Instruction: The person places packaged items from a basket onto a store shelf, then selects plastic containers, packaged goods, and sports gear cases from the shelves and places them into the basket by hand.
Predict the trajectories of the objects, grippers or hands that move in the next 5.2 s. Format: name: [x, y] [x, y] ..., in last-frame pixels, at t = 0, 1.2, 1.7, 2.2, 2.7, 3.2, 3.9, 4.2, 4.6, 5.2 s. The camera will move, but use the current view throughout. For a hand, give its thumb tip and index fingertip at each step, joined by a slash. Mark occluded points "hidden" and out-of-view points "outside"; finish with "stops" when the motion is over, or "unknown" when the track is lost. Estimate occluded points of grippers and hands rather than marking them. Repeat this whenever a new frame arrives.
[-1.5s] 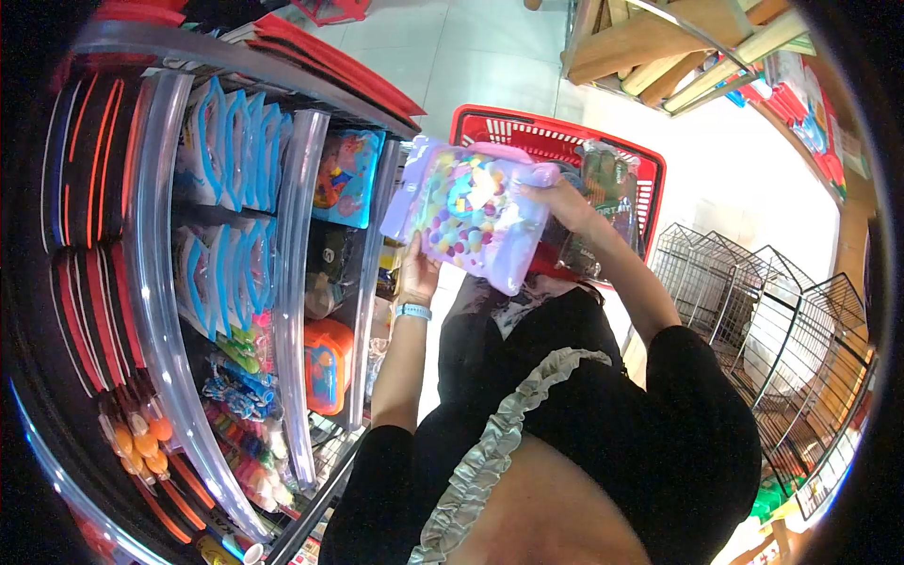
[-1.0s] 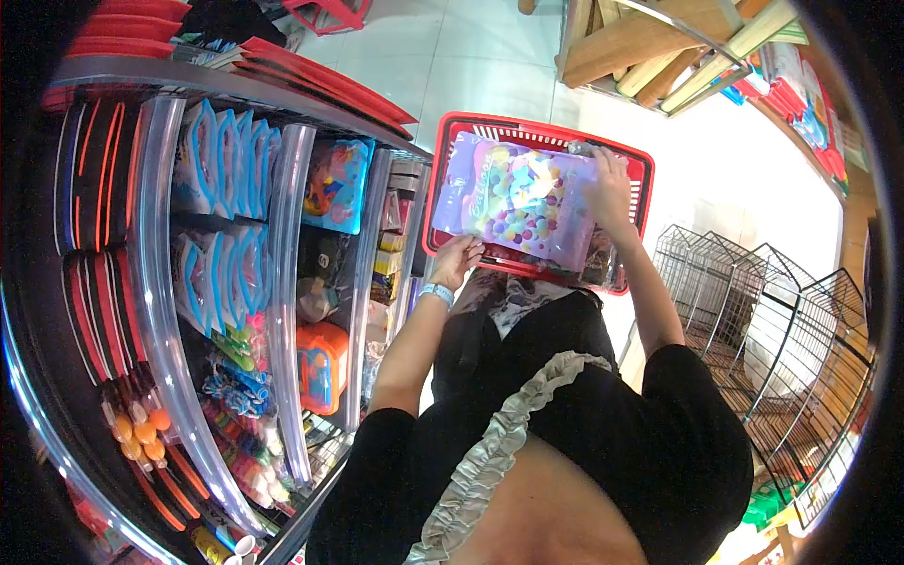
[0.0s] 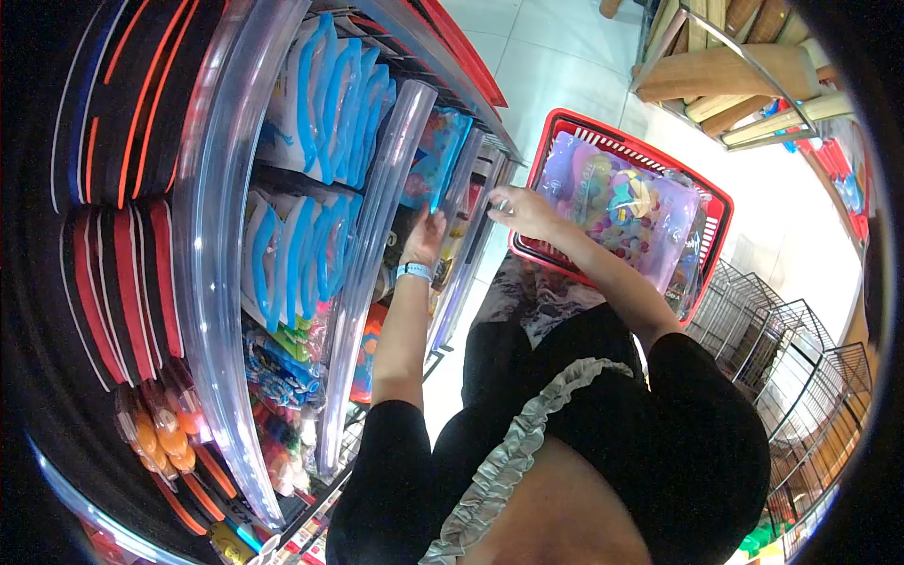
blue cartoon toy pack: [436, 160] [628, 217] [631, 219] [630, 219] [637, 209] stops
blue cartoon toy pack: hidden [437, 159] [437, 159] [437, 159] [438, 160] [443, 168] [568, 224] [643, 229] [669, 243] [628, 233]
left hand: [421, 204]/[431, 208] [556, 226]/[541, 222] [602, 229]/[580, 186] [532, 205]/[508, 182] [431, 204]/[429, 206] [435, 217]/[437, 219] [499, 231]/[509, 221] [555, 229]/[547, 221] [635, 252]/[620, 203] [620, 257]/[610, 206]
right hand: [491, 216]/[492, 195] [695, 255]/[701, 245] [630, 216]/[641, 186] [629, 215]/[638, 186] [534, 198]/[531, 175] [513, 218]/[512, 202] [601, 244]/[597, 217] [683, 258]/[681, 249] [680, 243]/[696, 213] [634, 244]/[640, 213]

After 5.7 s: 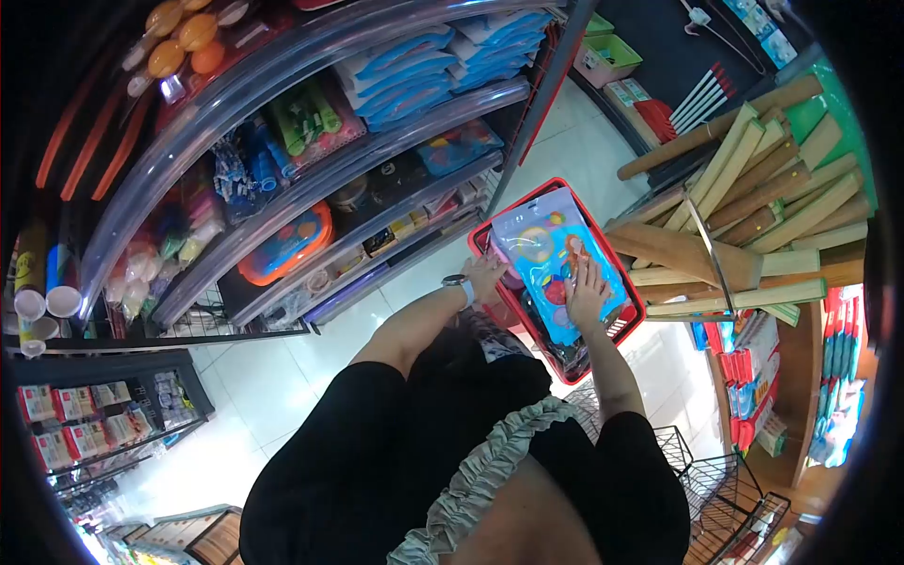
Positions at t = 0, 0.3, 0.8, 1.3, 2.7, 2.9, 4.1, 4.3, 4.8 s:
blue cartoon toy pack: [575, 275] [575, 275] [575, 275] [575, 275] [575, 275] [575, 275] [567, 271] [569, 263] [541, 208]
blue cartoon toy pack: [557, 263] [556, 267] [558, 269] [563, 267] [473, 144] stops
left hand: [493, 297]/[508, 263] [468, 318]/[475, 289] [509, 296]/[506, 288] [539, 291]/[536, 293] [425, 146]/[423, 142] [423, 145]/[421, 143] [515, 241]/[505, 227] [516, 233]/[506, 239] [486, 197]/[503, 213]
right hand: [567, 281]/[585, 258] [564, 281]/[583, 258] [571, 302]/[588, 282] [605, 304]/[626, 291] [497, 152]/[502, 156] [487, 177]/[485, 178] [603, 293]/[602, 297] [607, 278]/[608, 276] [575, 197]/[575, 193]

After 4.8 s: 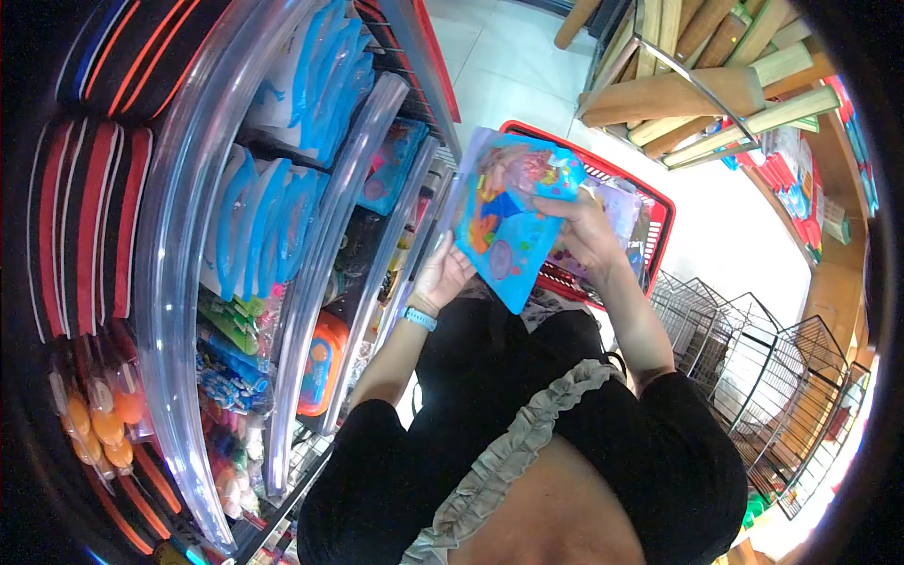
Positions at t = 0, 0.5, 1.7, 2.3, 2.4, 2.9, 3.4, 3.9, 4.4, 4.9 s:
purple toy pack with colorful balls: [610, 226] [610, 226] [571, 204] [581, 221] [579, 219] [446, 188] [401, 169] [395, 155] stops
blue cartoon toy pack: [508, 212] [402, 177] [405, 163] stops
green sport gloves pack: hidden hidden hidden hidden hidden [617, 229] [617, 229] [617, 229] [640, 237] [645, 256]
left hand: [445, 230]/[473, 229] [318, 207]/[325, 196] [435, 230]/[432, 225] [503, 231]/[506, 236] [494, 229]/[498, 234] [370, 223]/[384, 210] [337, 206]/[340, 198] [338, 208]/[338, 202] [425, 227]/[419, 218] [599, 269]/[591, 257]
right hand: [538, 198]/[536, 184] [420, 164]/[419, 159] [605, 200]/[621, 188] [611, 219]/[610, 207] [609, 215]/[610, 194] [490, 180]/[481, 166] [412, 172]/[416, 174] [406, 168]/[405, 170] [601, 225]/[601, 222] [637, 286]/[639, 275]

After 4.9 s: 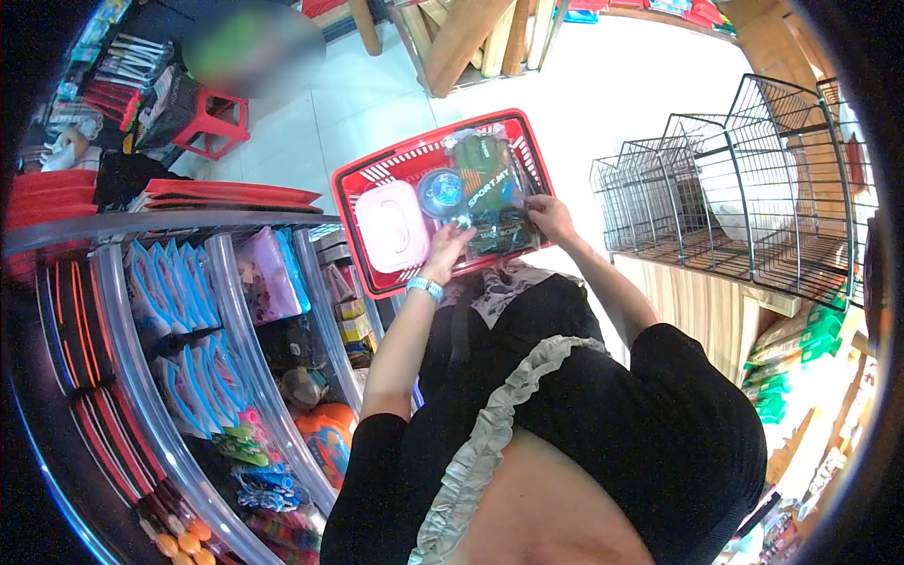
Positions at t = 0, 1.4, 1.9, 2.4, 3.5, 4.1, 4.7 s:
green sport gloves pack: [489, 191] [337, 327] [301, 366] hidden hidden hidden hidden
black sport gloves pack: hidden [498, 196] [450, 183] [320, 308] [312, 343] [293, 351] [293, 351]
left hand: [474, 230]/[468, 222] [368, 342]/[360, 332] [307, 372]/[303, 369] [311, 366]/[297, 364] [302, 372]/[290, 379] [319, 360]/[303, 350] [485, 231]/[477, 231]
right hand: [531, 211]/[528, 199] [527, 201]/[531, 200] [493, 175]/[495, 173] [337, 277]/[333, 273] [271, 334]/[267, 324] [457, 210]/[454, 201] [516, 208]/[528, 183]

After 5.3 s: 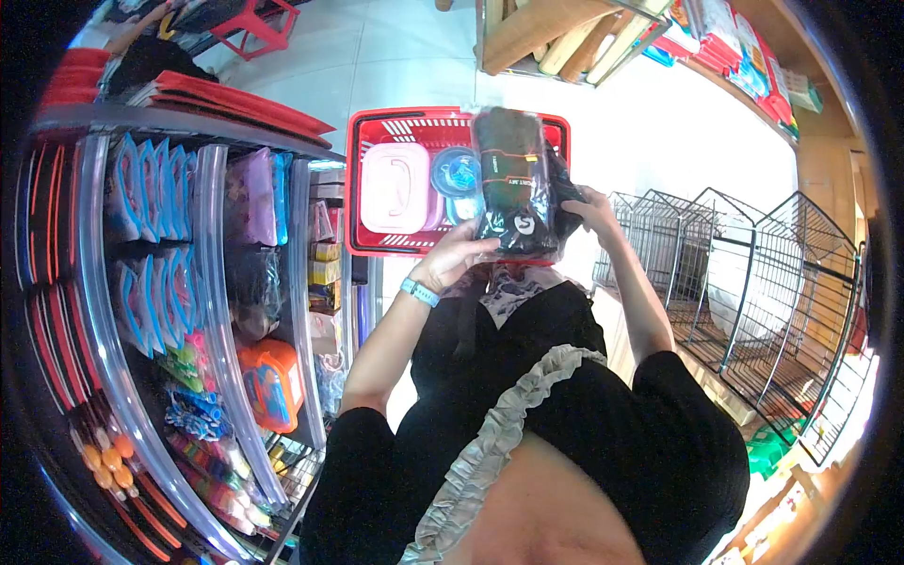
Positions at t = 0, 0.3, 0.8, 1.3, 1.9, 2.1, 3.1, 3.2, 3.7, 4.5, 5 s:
dark gloves pack with orange trim: [513, 181] [446, 179] [278, 275] [252, 291] hidden hidden hidden hidden hidden hidden hidden
black gloves pack with blue trim: [561, 198] [535, 193] [406, 163] [291, 236] [256, 281] [267, 290] [270, 289] [269, 289] [264, 284] stops
left hand: [499, 242]/[504, 217] [438, 268]/[439, 225] [318, 334]/[309, 307] [256, 324]/[250, 317] [252, 313]/[244, 298] [258, 311]/[248, 300] [251, 319]/[244, 313] [247, 316]/[239, 308] [231, 315]/[237, 304] [233, 325]/[240, 315] [298, 325]/[301, 325]
right hand: [567, 204]/[566, 194] [560, 196]/[549, 182] [446, 170]/[441, 141] [324, 220]/[318, 200] [236, 253]/[228, 249] [225, 271]/[225, 271] [228, 265]/[226, 260] [232, 267]/[228, 259] [223, 249]/[232, 249] [242, 227]/[252, 235] [352, 219]/[353, 213]

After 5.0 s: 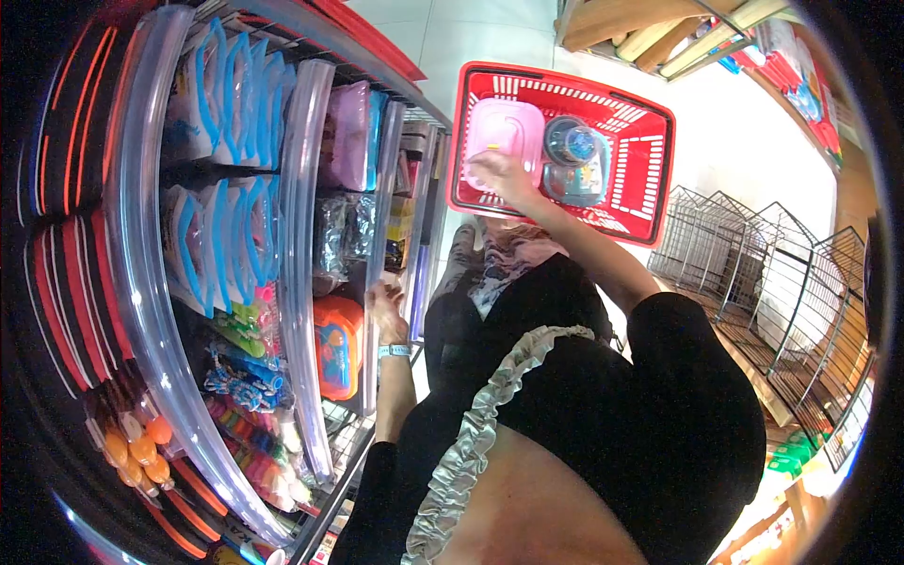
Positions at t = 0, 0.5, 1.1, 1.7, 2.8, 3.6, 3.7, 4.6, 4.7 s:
clear round tub with dark rim: [569, 141] [568, 142] [563, 140] [579, 158] [361, 316] hidden hidden hidden hidden
small clear jar with blue lid: [581, 144] [579, 143] [576, 141] [606, 164] [393, 326] [331, 304] [326, 301] hidden hidden
left hand: [378, 281]/[381, 282] [533, 202]/[533, 197] [575, 157]/[548, 137] [579, 176]/[557, 156] [370, 344]/[333, 333] [318, 315]/[319, 306] [314, 312]/[315, 304] [310, 339]/[307, 328] [308, 332]/[311, 323]
right hand: [471, 170]/[468, 165] [578, 168]/[590, 121] [575, 165]/[574, 120] [596, 183]/[602, 138] [411, 348]/[373, 314] [338, 329]/[318, 287] [328, 325]/[309, 280] [306, 330]/[296, 301] [302, 322]/[293, 303]

